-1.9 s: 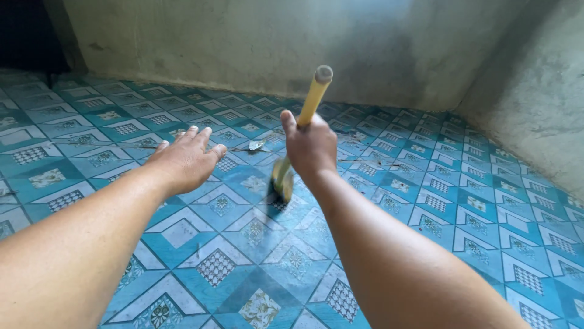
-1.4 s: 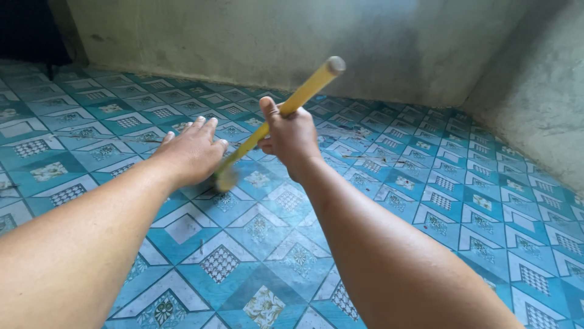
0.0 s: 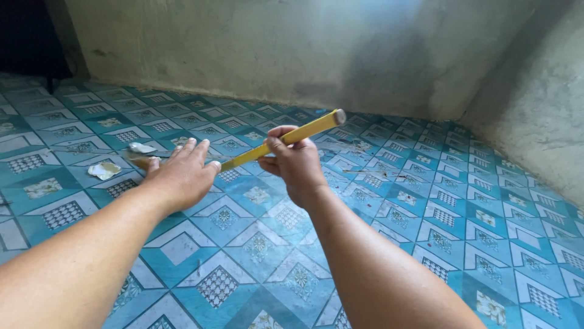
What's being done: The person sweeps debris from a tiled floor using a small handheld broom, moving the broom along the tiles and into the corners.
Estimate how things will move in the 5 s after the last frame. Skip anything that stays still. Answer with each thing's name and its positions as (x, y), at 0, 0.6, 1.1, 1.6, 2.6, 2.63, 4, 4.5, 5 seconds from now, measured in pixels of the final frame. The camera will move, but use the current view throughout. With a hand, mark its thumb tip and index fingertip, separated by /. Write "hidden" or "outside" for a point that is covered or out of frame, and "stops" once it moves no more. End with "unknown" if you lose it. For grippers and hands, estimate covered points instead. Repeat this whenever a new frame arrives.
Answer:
yellow-handled broom: (255, 154) (280, 151) (246, 154) (267, 135) (329, 143) (329, 144) (277, 149) (298, 124) (257, 141)
triangular white paper scrap: hidden hidden hidden hidden hidden hidden (186, 155) (129, 166) (129, 166)
left hand: (214, 163)/(203, 140) (214, 170)/(203, 147) (211, 165)/(200, 141) (204, 163)/(195, 139) (262, 163)/(251, 141) (262, 163)/(251, 141) (245, 162)/(234, 138) (230, 155)/(219, 129) (221, 162)/(209, 135)
right hand: (269, 137)/(271, 135) (264, 150)/(269, 152) (266, 135)/(264, 135) (260, 108)/(268, 107) (319, 143)/(322, 142) (318, 146)/(322, 144) (289, 129)/(289, 130) (302, 104)/(305, 103) (267, 104)/(273, 110)

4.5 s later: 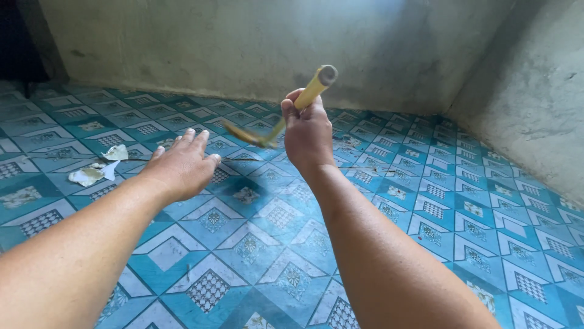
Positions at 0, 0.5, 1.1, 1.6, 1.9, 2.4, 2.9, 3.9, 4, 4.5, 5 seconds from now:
yellow-handled broom: (283, 122) (241, 141) (235, 121) (190, 127) (159, 101) (158, 129) (110, 114) (161, 120) (169, 113) (205, 170) (202, 177)
left hand: (214, 157)/(203, 130) (205, 164)/(192, 136) (166, 175)/(153, 140) (142, 159)/(131, 130) (114, 141)/(109, 114) (69, 155)/(71, 128) (75, 146)/(83, 120) (140, 158)/(146, 130) (145, 162)/(149, 134) (147, 188)/(148, 155) (108, 215)/(110, 169)
right hand: (286, 102)/(290, 101) (250, 103)/(256, 109) (241, 67)/(257, 68) (196, 94)/(207, 99) (163, 74)/(175, 75) (142, 127)/(149, 127) (133, 89)/(138, 92) (193, 92)/(199, 95) (195, 84)/(202, 87) (207, 130)/(221, 145) (249, 126)/(251, 135)

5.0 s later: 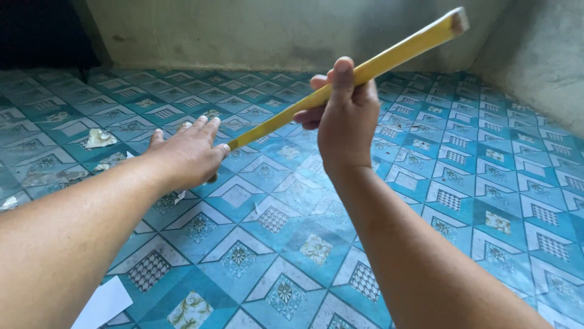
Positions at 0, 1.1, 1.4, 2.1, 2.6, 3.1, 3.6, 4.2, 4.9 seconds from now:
yellow-handled broom: (306, 104) (281, 147) (321, 125) (334, 130) (386, 118) (405, 140) (472, 135) (430, 139) (433, 162)
left hand: (223, 148)/(214, 118) (238, 157)/(227, 126) (251, 158)/(241, 126) (269, 151)/(261, 124) (286, 160)/(279, 130) (300, 161)/(290, 128) (337, 173)/(329, 141) (335, 170)/(327, 139) (354, 167)/(345, 138)
right hand: (346, 62)/(334, 74) (271, 128)/(278, 137) (329, 90)/(332, 93) (368, 91)/(356, 108) (364, 107)/(379, 119) (475, 79)/(450, 105) (452, 124)/(462, 130) (488, 89)/(465, 109) (452, 134)/(441, 148)

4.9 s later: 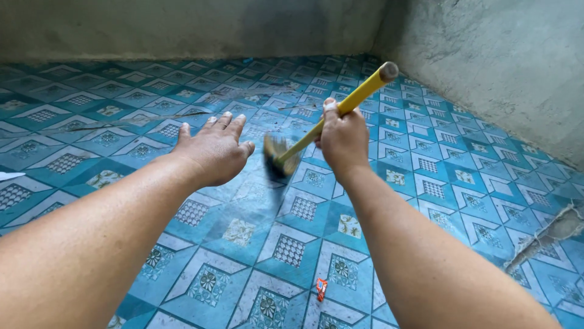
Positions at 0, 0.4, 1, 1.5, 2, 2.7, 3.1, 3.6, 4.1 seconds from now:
yellow-handled broom: (319, 128) (288, 130) (350, 115) (325, 109) (340, 116) (383, 131) (444, 153) (367, 148) (405, 124)
left hand: (249, 142)/(241, 116) (220, 152)/(210, 121) (248, 159)/(242, 129) (260, 153)/(256, 123) (276, 159)/(270, 129) (309, 165)/(304, 136) (318, 171)/(313, 142) (311, 170)/(300, 141) (305, 170)/(293, 139)
right hand: (328, 100)/(325, 115) (315, 96)/(305, 106) (337, 105)/(343, 109) (346, 78)/(342, 81) (342, 90)/(344, 91) (408, 99)/(406, 101) (433, 144)/(434, 149) (380, 116)/(374, 129) (390, 105)/(398, 113)

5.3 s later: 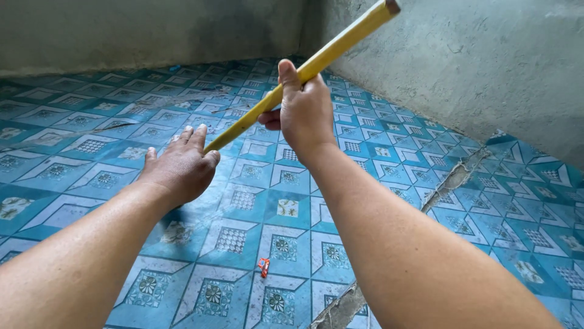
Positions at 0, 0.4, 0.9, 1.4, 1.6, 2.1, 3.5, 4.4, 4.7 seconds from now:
yellow-handled broom: (272, 100) (269, 103) (277, 100) (292, 106) (274, 129) (265, 108) (257, 119) (250, 125) (227, 127)
left hand: (212, 152)/(201, 127) (220, 156)/(208, 130) (223, 148)/(210, 124) (230, 157)/(219, 132) (230, 158)/(217, 133) (223, 154)/(211, 129) (201, 171)/(198, 131) (188, 168)/(177, 134) (180, 171)/(166, 135)
right hand: (285, 61)/(283, 80) (250, 89)/(266, 101) (302, 52)/(299, 65) (275, 99)/(288, 106) (267, 82)/(275, 96) (259, 38)/(270, 45) (261, 71)/(265, 87) (237, 89)/(249, 95) (228, 85)/(232, 97)

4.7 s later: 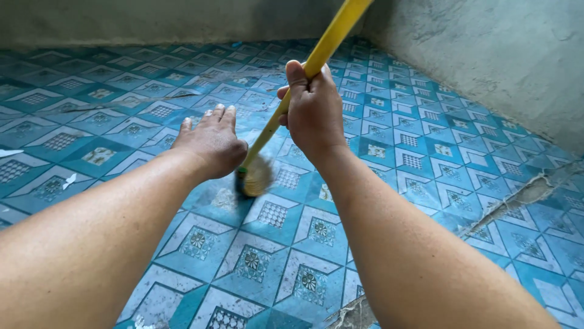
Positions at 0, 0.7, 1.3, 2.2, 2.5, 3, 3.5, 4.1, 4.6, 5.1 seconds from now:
yellow-handled broom: (287, 103) (266, 92) (216, 96) (159, 84) (113, 75) (63, 86) (17, 57) (103, 131) (149, 202) (192, 197)
small red wrapper: (301, 244) (301, 244) (301, 244) (301, 244) (301, 244) (47, 226) outside stops
left hand: (237, 142)/(228, 106) (221, 143)/(210, 105) (185, 144)/(171, 101) (104, 136)/(100, 93) (75, 134)/(74, 93) (33, 132)/(41, 89) (25, 133)/(42, 88) (67, 145)/(68, 115) (91, 197)/(85, 153) (104, 237)/(103, 178)
right hand: (293, 60)/(295, 73) (253, 43)/(268, 43) (227, 54)/(224, 63) (168, 31)/(175, 47) outside/(124, 15) (54, 34)/(79, 52) outside/(28, 4) (102, 70)/(131, 92) (117, 147)/(154, 132) (223, 112)/(239, 114)

